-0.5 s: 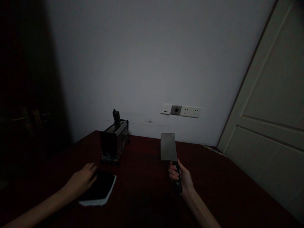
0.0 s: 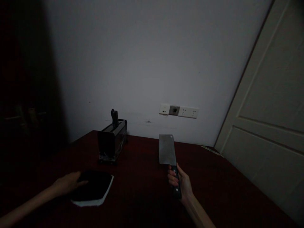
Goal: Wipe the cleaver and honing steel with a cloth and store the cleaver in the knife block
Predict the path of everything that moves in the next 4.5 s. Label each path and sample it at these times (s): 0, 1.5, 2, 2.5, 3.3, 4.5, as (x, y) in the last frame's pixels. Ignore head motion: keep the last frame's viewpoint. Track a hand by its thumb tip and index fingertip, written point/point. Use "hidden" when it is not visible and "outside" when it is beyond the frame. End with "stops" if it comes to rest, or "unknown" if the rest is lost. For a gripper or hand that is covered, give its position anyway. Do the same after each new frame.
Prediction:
steel cleaver with black handle: (169, 158) (163, 165) (164, 165) (165, 164) (166, 160) (166, 161)
black and white cloth: (94, 188) (166, 150) (165, 145) (167, 143) (173, 158) (168, 150)
left hand: (86, 179)/(81, 180) (166, 159)/(171, 149) (169, 156)/(174, 146) (171, 156)/(175, 144) (172, 168)/(175, 151) (172, 161)/(180, 152)
right hand: (174, 164)/(172, 168) (171, 168)/(166, 175) (171, 168)/(167, 176) stops

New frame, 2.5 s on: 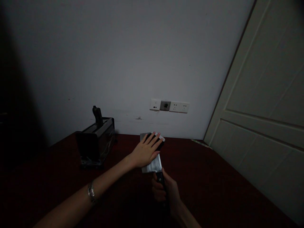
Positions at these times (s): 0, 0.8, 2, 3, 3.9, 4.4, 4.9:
steel cleaver with black handle: (154, 165) (155, 160) (155, 161) (151, 143) (152, 144) (153, 140) (151, 144)
black and white cloth: (153, 143) (160, 160) (155, 151) (151, 132) (154, 136) (154, 140) (151, 136)
left hand: (160, 155)/(165, 142) (162, 168)/(165, 149) (162, 160)/(170, 151) (162, 141)/(161, 126) (162, 147)/(162, 129) (163, 155)/(165, 136) (159, 151)/(162, 133)
right hand: (162, 169)/(158, 178) (162, 168)/(158, 178) (162, 169)/(158, 179) (156, 149)/(152, 157) (159, 151)/(155, 159) (159, 148)/(158, 159) (158, 148)/(155, 159)

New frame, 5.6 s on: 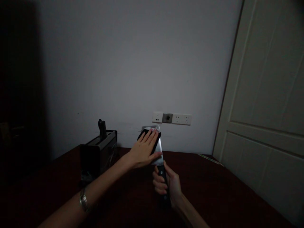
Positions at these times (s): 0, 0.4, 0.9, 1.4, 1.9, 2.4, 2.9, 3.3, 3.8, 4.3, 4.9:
steel cleaver with black handle: (155, 157) (154, 158) (154, 160) (150, 162) (151, 165) (153, 160) (154, 158) (159, 156) (158, 156) (159, 157) (156, 154)
black and white cloth: (149, 139) (148, 134) (146, 136) (145, 137) (144, 137) (143, 137) (142, 136) (148, 151) (149, 149) (152, 149) (157, 156)
left hand: (162, 156)/(161, 135) (161, 145)/(158, 128) (161, 146)/(155, 129) unknown
right hand: (164, 161)/(160, 173) (163, 163)/(159, 174) (162, 164)/(159, 175) (160, 166)/(156, 179) (160, 167)/(156, 180) (162, 164)/(158, 176) (163, 163)/(161, 174) (167, 160)/(163, 170) (166, 159)/(163, 170) (165, 160)/(162, 170) (164, 162)/(160, 173)

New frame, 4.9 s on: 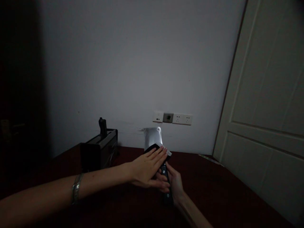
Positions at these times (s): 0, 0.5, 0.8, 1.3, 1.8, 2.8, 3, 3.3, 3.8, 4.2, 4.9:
steel cleaver with black handle: (156, 153) (158, 157) (158, 154) (160, 146) (154, 156) (163, 147) (160, 145) (159, 150) (160, 150) (159, 155) (156, 154)
black and white cloth: (158, 155) (156, 144) (154, 140) (160, 149) (150, 124) (156, 151) (155, 145) (154, 136) (155, 134) (157, 141) (157, 147)
left hand: (164, 184)/(168, 153) (165, 170)/(166, 143) (163, 161)/(164, 138) (168, 182)/(173, 150) (159, 137)/(161, 121) (162, 187)/(170, 152) unknown
right hand: (165, 161)/(160, 171) (165, 160)/(162, 171) (165, 160)/(162, 172) (171, 156)/(166, 167) (164, 161)/(161, 174) (172, 154)/(168, 165) (171, 156)/(166, 167) (167, 157)/(164, 169) (167, 158)/(164, 169) (166, 159)/(165, 171) (165, 160)/(163, 172)

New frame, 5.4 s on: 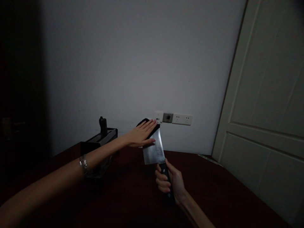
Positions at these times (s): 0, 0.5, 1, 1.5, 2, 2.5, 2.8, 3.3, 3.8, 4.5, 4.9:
steel cleaver with black handle: (155, 154) (159, 151) (162, 146) (162, 147) (164, 147) (161, 149) (159, 148) (157, 148) (156, 149) (155, 151) (149, 147)
black and white cloth: (148, 127) (146, 133) (156, 152) (150, 149) (139, 165) (141, 193) (140, 196) (140, 196) (140, 196) (140, 196) (136, 203)
left hand: (155, 142)/(158, 124) (150, 152)/(155, 131) (158, 184)/(167, 155) (149, 160)/(160, 154) (139, 165)/(144, 157) (149, 188)/(151, 185) (148, 168)/(148, 184) (152, 160)/(157, 171) (157, 158)/(161, 172) (148, 155)/(153, 170) (143, 153)/(146, 169)
right hand: (165, 159)/(162, 171) (168, 157)/(166, 168) (171, 155)/(168, 165) (169, 154)/(167, 165) (171, 153)/(169, 162) (168, 154)/(164, 162) (166, 154)/(160, 161) (160, 156)/(155, 160) (156, 159)/(149, 162) (152, 177)/(151, 176) (142, 194)/(140, 183)

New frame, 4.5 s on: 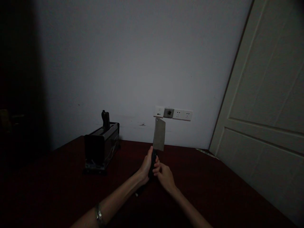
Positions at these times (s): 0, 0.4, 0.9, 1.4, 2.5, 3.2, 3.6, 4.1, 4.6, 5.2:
steel cleaver with black handle: (158, 143) (153, 139) (152, 143) (151, 151) (153, 150) (155, 154) (155, 150) stops
black and white cloth: (141, 187) (140, 191) (160, 166) (166, 124) (148, 160) (147, 137) (141, 153) (145, 145) (153, 138) (154, 144)
left hand: (152, 147)/(156, 161) (146, 145)/(150, 159) (145, 149)/(147, 165) (144, 157)/(145, 175) (146, 159)/(147, 178) (146, 159)/(148, 181) (145, 157)/(148, 179) stops
right hand: (154, 167)/(153, 167) (145, 183)/(142, 173) (159, 165)/(158, 164) (166, 129)/(166, 120) (153, 161)/(144, 152) (158, 142)/(149, 134) (155, 152)/(147, 140) (154, 148)/(147, 135) (159, 143)/(153, 131) (162, 146)/(157, 134)

